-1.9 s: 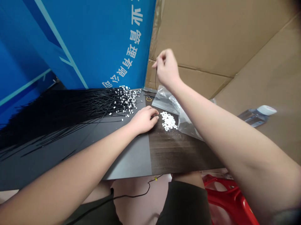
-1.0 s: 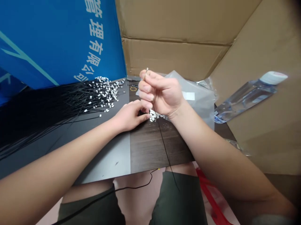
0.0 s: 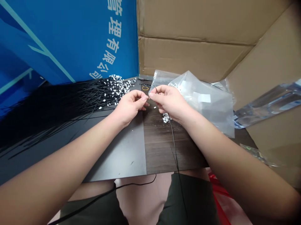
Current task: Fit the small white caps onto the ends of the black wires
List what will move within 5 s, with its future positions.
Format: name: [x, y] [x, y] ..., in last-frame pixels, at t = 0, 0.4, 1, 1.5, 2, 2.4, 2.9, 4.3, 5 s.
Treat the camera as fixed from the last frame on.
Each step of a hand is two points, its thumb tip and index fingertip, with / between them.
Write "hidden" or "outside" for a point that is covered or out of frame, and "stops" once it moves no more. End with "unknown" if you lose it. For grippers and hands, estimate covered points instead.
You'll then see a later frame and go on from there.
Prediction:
small white cap: [148, 97] [145, 97] [146, 94] [144, 92] [145, 91] [145, 92] stops
left hand: [153, 98]/[145, 100] [151, 96]/[146, 102] [151, 97]/[147, 100] [149, 93]/[149, 98] [148, 90]/[148, 96] [148, 93]/[146, 98] [148, 94]/[146, 99] [142, 93]/[143, 94] [144, 93]/[145, 94]
right hand: [147, 95]/[153, 96] [147, 98]/[146, 98] [149, 96]/[150, 97] [148, 97]/[148, 97] [149, 95]/[147, 97] [148, 96]/[146, 97] [149, 96]/[146, 98] [143, 98]/[148, 100] [143, 99]/[146, 103]

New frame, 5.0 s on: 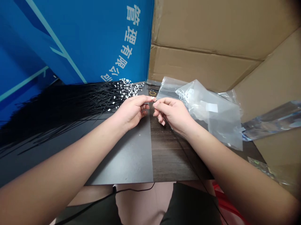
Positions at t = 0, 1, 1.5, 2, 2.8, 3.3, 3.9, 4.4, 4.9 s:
thin black wire: [184, 151] [182, 145] [179, 146] [170, 150] [164, 152] [161, 152] [157, 152] [143, 151] [144, 152]
left hand: [155, 99]/[155, 100] [158, 99]/[156, 102] [156, 101]/[155, 101] [153, 102]/[154, 103] [160, 102]/[157, 107] [156, 104]/[155, 108] stops
right hand: [153, 105]/[156, 108] [154, 104]/[156, 106] [153, 103]/[157, 106] [156, 100]/[155, 105] [161, 99]/[159, 100] [159, 100]/[157, 102] [158, 102]/[157, 104] stops

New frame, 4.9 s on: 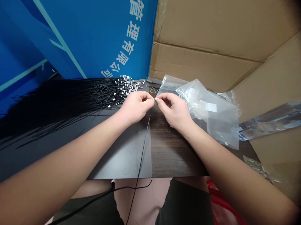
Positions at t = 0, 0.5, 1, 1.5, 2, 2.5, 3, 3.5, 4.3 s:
thin black wire: [143, 149] [143, 148] [144, 148] [143, 148] [142, 149] [143, 149] [135, 150] stops
left hand: [154, 102]/[153, 106] [154, 102]/[153, 106] [153, 104]/[153, 106] [155, 103]/[153, 107] [155, 103]/[152, 107] [158, 103]/[156, 107] stops

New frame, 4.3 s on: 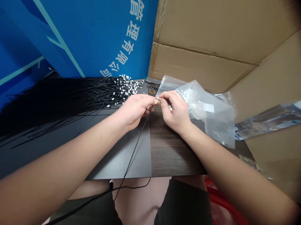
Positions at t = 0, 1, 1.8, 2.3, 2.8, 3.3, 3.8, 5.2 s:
thin black wire: hidden hidden hidden [160, 72] [157, 101] [154, 148] [156, 149] [158, 147]
left hand: [160, 103]/[154, 106] [144, 96]/[145, 99] [157, 110]/[160, 113] [156, 107]/[157, 109] [131, 76]/[134, 86] [159, 104]/[155, 109] [160, 105]/[157, 109] [166, 104]/[162, 115]
right hand: [162, 99]/[159, 103] [162, 80]/[161, 82] [150, 87]/[150, 87] [156, 58]/[156, 59] unknown

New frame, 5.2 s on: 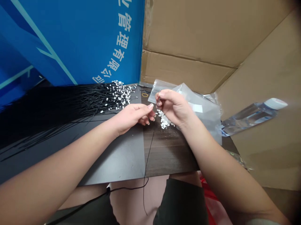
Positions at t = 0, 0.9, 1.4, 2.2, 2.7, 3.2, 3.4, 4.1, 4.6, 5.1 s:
thin black wire: [150, 149] [161, 146] [148, 150] [146, 149] [146, 148] [148, 152] [148, 152] [148, 151] [150, 153] [150, 154]
left hand: [156, 109]/[153, 118] [159, 114]/[157, 113] [145, 97]/[143, 96] [149, 97]/[147, 99] [150, 99]/[146, 99] [144, 103]/[146, 101] [147, 102]/[147, 101] [149, 103]/[144, 107] [148, 103]/[143, 108] [148, 105]/[143, 110]
right hand: [159, 95]/[161, 98] [172, 84]/[171, 92] [152, 99]/[154, 102] [151, 97]/[152, 100] [151, 99]/[151, 102] [147, 105]/[148, 108] [148, 105]/[148, 107] [149, 103]/[149, 107] [145, 111]/[147, 113] [144, 111]/[147, 113]

